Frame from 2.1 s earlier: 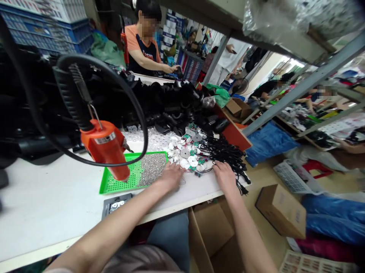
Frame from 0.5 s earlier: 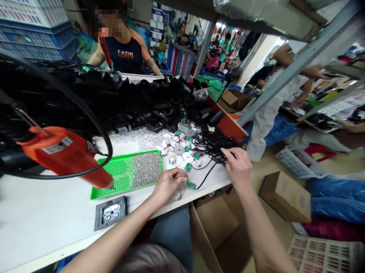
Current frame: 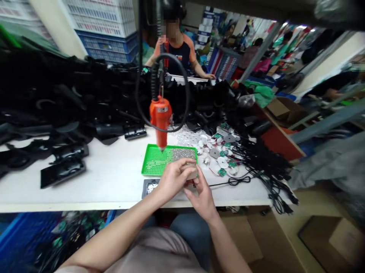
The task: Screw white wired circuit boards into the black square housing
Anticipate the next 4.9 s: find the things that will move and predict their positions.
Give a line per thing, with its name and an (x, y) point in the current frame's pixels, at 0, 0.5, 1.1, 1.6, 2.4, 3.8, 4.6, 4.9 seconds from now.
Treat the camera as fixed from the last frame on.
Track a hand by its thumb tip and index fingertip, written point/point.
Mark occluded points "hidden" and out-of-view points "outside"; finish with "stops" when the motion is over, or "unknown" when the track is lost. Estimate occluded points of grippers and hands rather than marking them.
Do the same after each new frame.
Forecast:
white circuit board with black cord: (191, 172) (154, 195) (153, 190) (154, 189) (153, 190) (155, 189) (153, 191) (152, 191)
black square housing: (151, 188) (156, 190) (160, 192) stops
left hand: (193, 169)/(195, 165) (148, 196)/(146, 178) (151, 200)/(150, 181) (152, 200)/(150, 181) (150, 198)/(150, 180) (151, 189)/(151, 180) (148, 188)/(151, 179) (146, 188)/(150, 181)
right hand: (188, 187)/(200, 164) (161, 201)/(156, 198) (157, 196)/(152, 192) (156, 198)/(152, 193) (159, 199)/(154, 192) (145, 224)/(147, 227) (158, 190)/(153, 185) (156, 191)/(149, 187)

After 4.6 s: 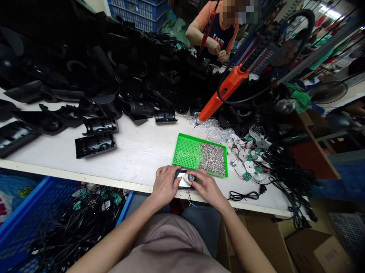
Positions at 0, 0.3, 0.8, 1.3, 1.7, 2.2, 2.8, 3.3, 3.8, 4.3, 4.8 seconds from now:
orange electric screwdriver: (224, 92) (224, 92) (224, 92) (230, 106) (236, 130) (218, 135) (228, 131) (243, 163) (228, 164) (231, 138) (213, 138)
left hand: (180, 177)/(181, 168) (177, 176)/(181, 170) (177, 176)/(180, 167) (187, 181)/(190, 172) (187, 181)/(189, 171) (187, 181)/(189, 173) (188, 182)/(189, 174) (188, 182)/(189, 173) (188, 182)/(189, 174) (188, 182)/(182, 170) (187, 183)/(181, 171)
right hand: (192, 182)/(186, 176) (188, 181)/(181, 176) (202, 178)/(198, 166) (207, 127)/(222, 108) (210, 137)/(212, 128) (204, 141)/(196, 146) (212, 137)/(206, 125) (231, 175)/(213, 150) (209, 173)/(201, 168) (217, 146)/(208, 132) (199, 143)/(193, 135)

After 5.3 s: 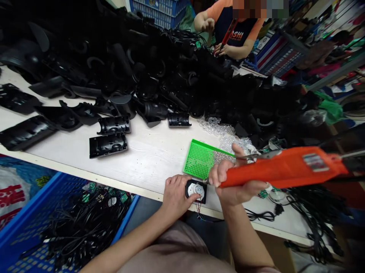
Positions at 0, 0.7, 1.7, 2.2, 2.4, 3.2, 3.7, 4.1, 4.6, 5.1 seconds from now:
orange electric screwdriver: (282, 169) (239, 184) (227, 147) (279, 155) (267, 181) (243, 185) (266, 165) (227, 148) (228, 151) (284, 155)
right hand: (266, 183)/(233, 147) (216, 196)/(205, 177) (213, 156)/(201, 154) (255, 175)/(226, 143) (248, 201)/(222, 158) (214, 196)/(203, 182) (231, 176)/(214, 152) (210, 157)/(198, 146) (209, 159)/(197, 154) (249, 169)/(230, 139)

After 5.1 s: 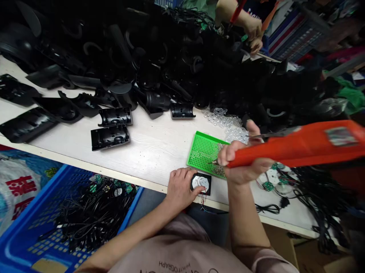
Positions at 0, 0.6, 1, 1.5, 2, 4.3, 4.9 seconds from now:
orange electric screwdriver: (299, 146) (288, 191) (280, 194) (263, 196) (290, 103) stops
white circuit board with black cord: (200, 184) (201, 184) (201, 184) (198, 182) (201, 186) (206, 214) hidden
left hand: (204, 188)/(197, 173) (203, 186)/(197, 173) (204, 186)/(197, 173) (203, 186)/(197, 174) (192, 195)/(195, 171) (205, 236)/(216, 223) unknown
right hand: (262, 162)/(239, 130) (256, 200)/(230, 164) (245, 201)/(227, 166) (229, 197)/(217, 181) (235, 188)/(234, 177) (275, 214)/(271, 208) outside/(234, 253)

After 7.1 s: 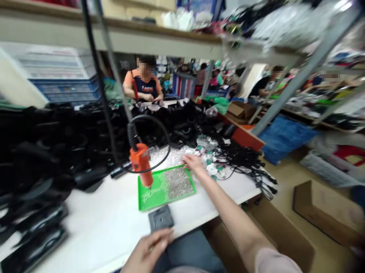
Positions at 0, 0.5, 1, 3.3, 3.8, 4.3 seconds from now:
clear plastic lens plate: (185, 159) (170, 244) (157, 226) hidden hidden hidden
right hand: (178, 156)/(176, 159) (177, 246)/(173, 240) (163, 228)/(159, 225) (222, 170)/(221, 172) (216, 184)/(215, 171) (240, 166)/(237, 167)

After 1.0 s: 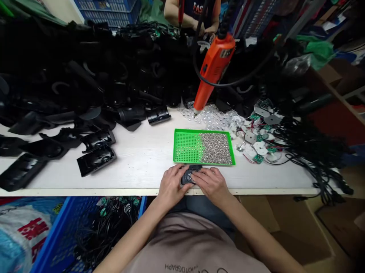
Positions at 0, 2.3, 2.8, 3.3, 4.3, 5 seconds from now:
white circuit board with black cord: hidden hidden hidden (259, 166) (254, 157) (279, 173)
right hand: (196, 180)/(192, 176) (301, 151)/(292, 153) (273, 163)/(279, 148) (309, 153)/(303, 152) (308, 151)/(311, 147) outside

